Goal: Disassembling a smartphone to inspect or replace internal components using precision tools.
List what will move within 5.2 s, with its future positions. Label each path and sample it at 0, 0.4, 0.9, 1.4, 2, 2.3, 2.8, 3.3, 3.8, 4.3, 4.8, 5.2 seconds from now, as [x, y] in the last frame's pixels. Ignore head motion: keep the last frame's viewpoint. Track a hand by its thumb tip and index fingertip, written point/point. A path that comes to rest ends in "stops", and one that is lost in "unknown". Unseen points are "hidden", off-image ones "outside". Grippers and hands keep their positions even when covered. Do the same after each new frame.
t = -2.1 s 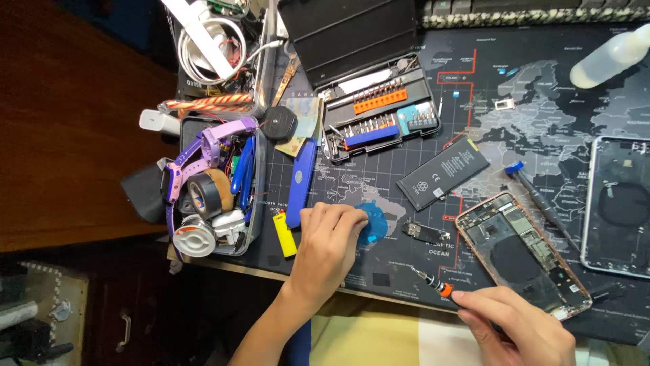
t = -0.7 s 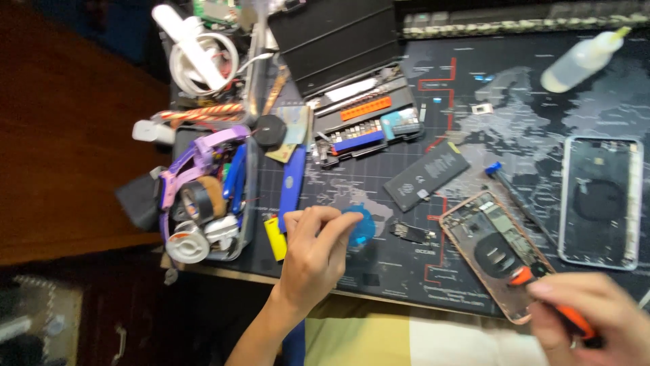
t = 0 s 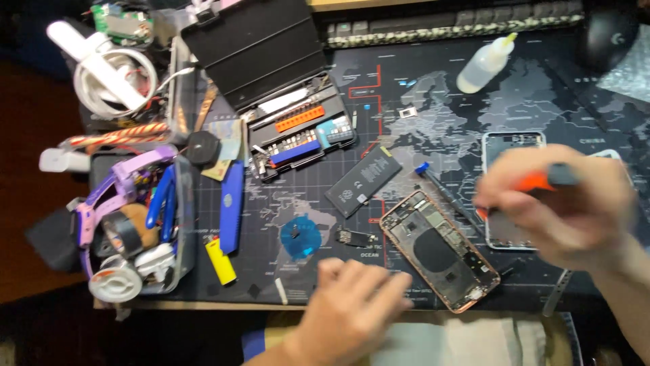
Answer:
orange and black screwdriver: [528, 184] [421, 240] [409, 229] [464, 187] [488, 176] [483, 173] [473, 181] [469, 189] [471, 170] [450, 213] [481, 204] [480, 206]
rose gold phone housing: [440, 251] [440, 245] [434, 240] [424, 253] [423, 268] [420, 272] [418, 274] [418, 275] [417, 276] [417, 255] stops
left hand: [408, 293]/[402, 280] [456, 317]/[445, 278] [434, 277]/[437, 269] [414, 278]/[424, 259] [427, 291]/[427, 273] [424, 291]/[426, 280] [425, 294]/[424, 281] [423, 297]/[423, 281] [420, 294]/[424, 286] [399, 258]/[398, 253] [341, 264]/[356, 266] [336, 234]/[333, 236]
right hand: [509, 199]/[497, 189] [424, 222]/[401, 213] [410, 209]/[402, 206] [443, 197]/[429, 175] [475, 190]/[458, 186] [474, 184]/[472, 164] [460, 196]/[469, 158] [451, 200]/[443, 190] [467, 176]/[474, 158] [457, 211]/[456, 195] [499, 199]/[496, 181] [506, 196]/[495, 176]

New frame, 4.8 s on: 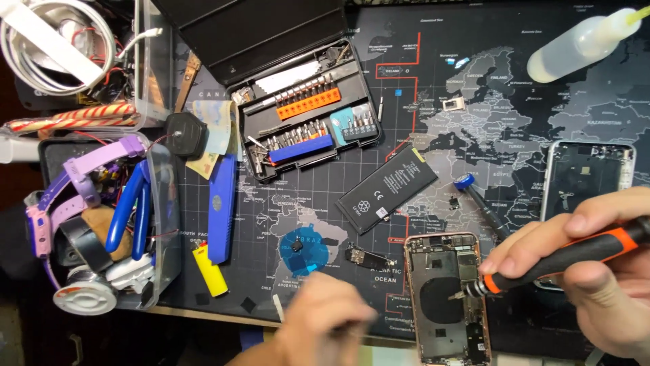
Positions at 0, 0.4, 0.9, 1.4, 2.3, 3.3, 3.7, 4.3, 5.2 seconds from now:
orange and black screwdriver: [554, 261] [542, 251] [543, 248] [597, 240] [520, 244] [535, 196] [527, 188] [519, 174] [530, 188]
left hand: [352, 305]/[370, 313] [347, 263]/[343, 264] [345, 258]/[351, 255] [442, 330]/[437, 308] [464, 307]/[458, 277] [459, 310]/[458, 275] [460, 308]/[456, 275] [454, 317]/[459, 275] [456, 307]/[457, 274]
right hand: [589, 268]/[579, 230] [589, 251]/[568, 212] [592, 245]/[568, 206] [582, 258]/[644, 203] [534, 269]/[553, 256] [527, 199]/[548, 163] [507, 188]/[527, 142] [503, 163]/[505, 122] [508, 192]/[530, 144]

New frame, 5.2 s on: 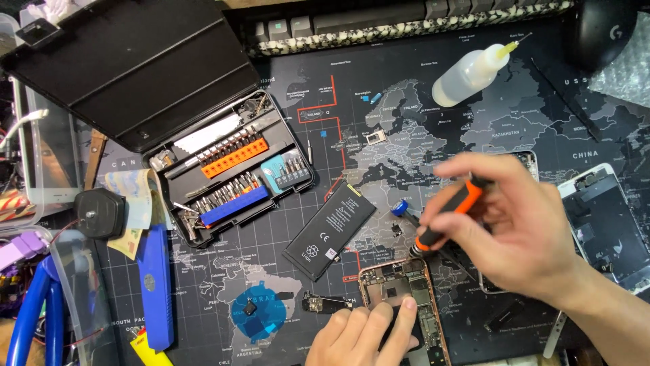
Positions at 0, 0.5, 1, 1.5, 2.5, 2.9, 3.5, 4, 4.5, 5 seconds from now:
orange and black screwdriver: [450, 213] [429, 263] [441, 213] [531, 190] [584, 316] [590, 321] [599, 330] stops
rose gold phone housing: [404, 321] [405, 321] [403, 322] [389, 335] [361, 329] [368, 338] [377, 345] stops
curved metal tweezers: [558, 328] [558, 328] [558, 328] [558, 328] [559, 329] outside [465, 336] [474, 336] [479, 339] [484, 331]
left hand: [418, 332]/[411, 299] [416, 331]/[411, 299] [418, 335]/[413, 298] [408, 360]/[420, 330] outside/[421, 355] outside/[421, 363] outside outside/[422, 365] outside/[422, 359] outside/[422, 360]
right hand: [433, 219]/[440, 174] [430, 290]/[438, 250] [424, 217]/[421, 167] [525, 197]/[510, 157] [579, 317]/[547, 310] outside/[517, 345] outside/[467, 329] [493, 343]/[478, 343] [494, 353]/[472, 334] [505, 339]/[472, 331]

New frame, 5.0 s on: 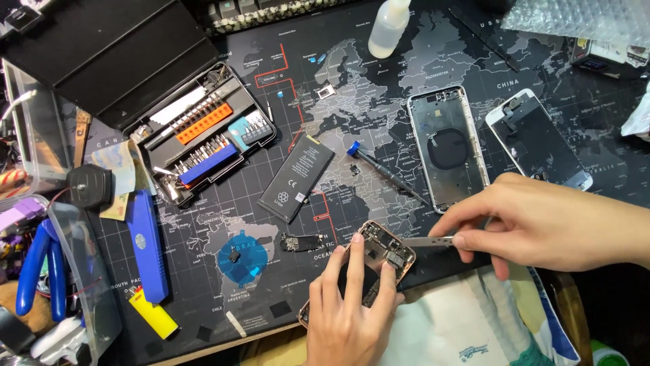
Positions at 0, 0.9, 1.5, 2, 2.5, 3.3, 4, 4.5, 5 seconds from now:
rose gold phone housing: [357, 280] [362, 274] [356, 276] [365, 279] [374, 268] stops
small dual camera module: [394, 259] hidden hidden hidden [463, 113] [497, 61] [514, 98] [499, 116] [494, 127]
left hand: [407, 293]/[387, 268] [401, 264]/[388, 253] [426, 309]/[414, 295] [441, 307]/[425, 288] [470, 123]/[455, 114] [507, 37]/[484, 55] [507, 115]/[486, 90] [505, 132]/[506, 119] [494, 128]/[507, 122]
right hand: [456, 240]/[432, 245] [465, 252]/[458, 241] [517, 221]/[535, 199] [537, 166]/[584, 91] [498, 43]/[490, 36] [481, 70]/[486, 50] [535, 97]/[492, 103] [511, 124]/[468, 126] [500, 142]/[468, 132]

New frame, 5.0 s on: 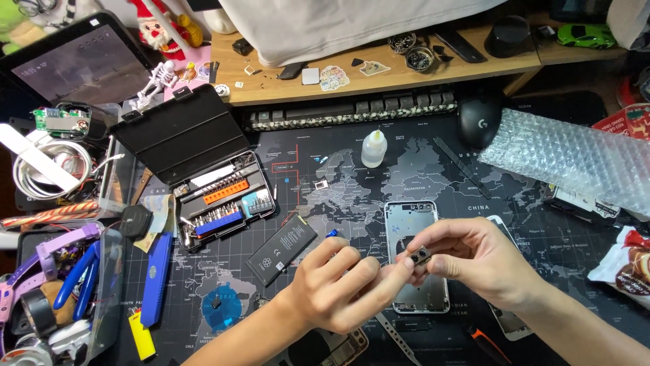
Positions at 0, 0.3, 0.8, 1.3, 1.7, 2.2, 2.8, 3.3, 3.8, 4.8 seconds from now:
orange and black screwdriver: [495, 350] [495, 350] [495, 350] [495, 350] [495, 350] [495, 350] [495, 350] [495, 350] [495, 350] [505, 363]
rose gold phone housing: [322, 350] [322, 350] [322, 350] [322, 350] [322, 350] [322, 350] [322, 350] [322, 350] [322, 350] outside
small dual camera module: [419, 255] [418, 256] [426, 206] [422, 206] [421, 207] [424, 207] [423, 208] [423, 208] [422, 214] [423, 214]
left hand: [403, 259]/[408, 259] [401, 260]/[406, 261] [409, 267]/[403, 258] [413, 283]/[412, 280] [414, 277]/[404, 254] [413, 280]/[401, 258] [412, 280]/[403, 259] [404, 277]/[396, 265] [383, 237]/[373, 240] outside
right hand: [428, 267]/[412, 250] [428, 267]/[412, 252] [431, 212]/[425, 199] [426, 216]/[420, 200] [434, 206]/[428, 201] [425, 203]/[424, 203] [419, 202]/[425, 205] [421, 203]/[424, 206] [421, 207]/[423, 212] outside/[482, 337]

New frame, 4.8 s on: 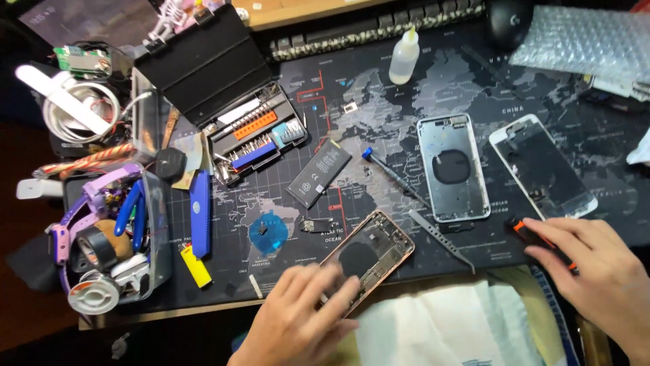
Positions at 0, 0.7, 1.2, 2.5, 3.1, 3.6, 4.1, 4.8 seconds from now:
orange and black screwdriver: [548, 247] [485, 226] [486, 220] [524, 226] [535, 229] [543, 231] [503, 265] [494, 279]
rose gold phone housing: [363, 263] [371, 254] [376, 248] [364, 242] [364, 242] [365, 245] [383, 258] [385, 259]
left hand: [358, 323]/[355, 283] [392, 303]/[352, 246] [372, 219]/[369, 213] [272, 225]/[273, 230] [264, 226]/[264, 225] [317, 270]/[312, 253] [373, 281]/[371, 254] [386, 222]/[375, 202]
right hand: [531, 249]/[529, 219] [483, 227]/[492, 207] [489, 222]/[536, 205] [546, 231]/[521, 225] unknown

